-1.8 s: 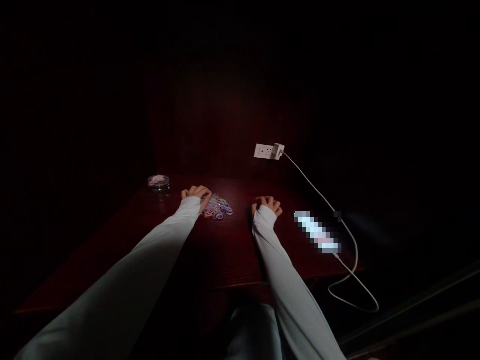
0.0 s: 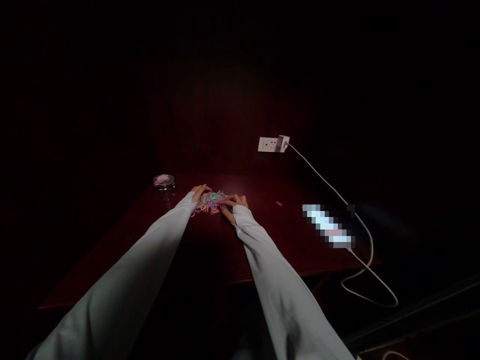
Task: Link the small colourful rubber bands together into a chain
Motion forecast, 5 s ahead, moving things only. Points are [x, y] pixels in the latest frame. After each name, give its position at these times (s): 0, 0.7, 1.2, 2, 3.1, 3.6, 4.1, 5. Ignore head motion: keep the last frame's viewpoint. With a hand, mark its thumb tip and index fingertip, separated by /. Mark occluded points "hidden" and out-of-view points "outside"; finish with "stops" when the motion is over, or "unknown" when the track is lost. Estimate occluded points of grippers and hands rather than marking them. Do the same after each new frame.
left hand: [205, 184]/[210, 191] [214, 200]/[213, 194] [213, 194]/[211, 193] [206, 195]/[214, 190] [207, 192]/[209, 191] [206, 193]/[207, 192] [210, 190]/[212, 191] [214, 187]/[214, 191]

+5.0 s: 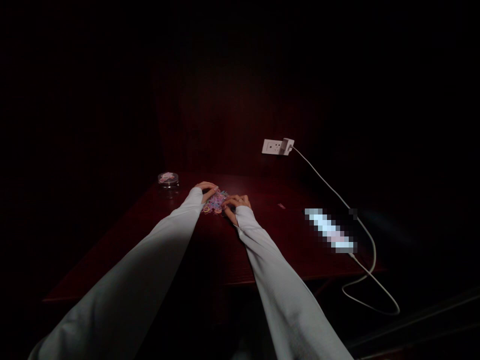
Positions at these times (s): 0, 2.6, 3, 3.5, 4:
right hand: [223, 207]/[220, 206] [291, 200]/[289, 200] [280, 206]/[276, 199] [280, 208]/[276, 202] [273, 198]/[268, 192]

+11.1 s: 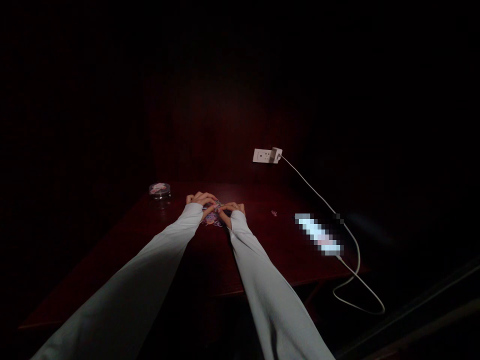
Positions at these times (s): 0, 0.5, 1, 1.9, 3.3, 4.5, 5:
left hand: [215, 204]/[215, 207] [213, 201]/[216, 202] [208, 202]/[210, 203] [200, 203]/[205, 201] [192, 193]/[198, 192] [194, 190]/[198, 193] [197, 191]/[200, 194]
right hand: [216, 210]/[216, 210] [230, 205]/[230, 208] [272, 206]/[273, 210] [273, 206]/[271, 205] [220, 214]/[214, 217] [208, 220]/[202, 217] [207, 222]/[200, 217]

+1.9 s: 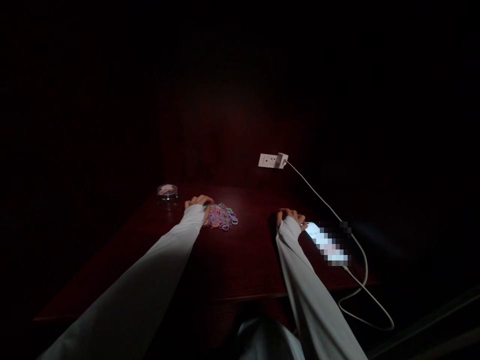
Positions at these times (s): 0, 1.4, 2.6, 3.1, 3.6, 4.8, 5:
left hand: [208, 206]/[213, 204] [202, 196]/[207, 196] [204, 193]/[207, 197] [207, 194]/[209, 198] [207, 195]/[210, 198] [213, 211]/[215, 208] [213, 210]/[215, 209]
right hand: [280, 212]/[278, 211] [228, 217]/[223, 220] [216, 224]/[210, 220] [216, 225]/[209, 220] [216, 226]/[210, 218] [219, 219]/[215, 216] [219, 219]/[215, 216]

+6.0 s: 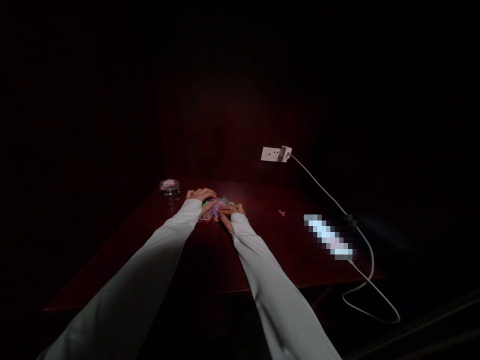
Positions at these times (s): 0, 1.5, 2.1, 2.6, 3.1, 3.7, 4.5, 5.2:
left hand: [214, 201]/[216, 200] [215, 204]/[213, 209] [217, 200]/[215, 204] [222, 203]/[220, 206] [223, 203]/[221, 206] [223, 207]/[221, 207] [223, 205]/[221, 211] [220, 206]/[218, 206]
right hand: [219, 214]/[215, 213] [219, 214]/[215, 211] [224, 209]/[221, 210] [222, 207]/[221, 208] [223, 206]/[222, 209] [225, 207]/[224, 209] stops

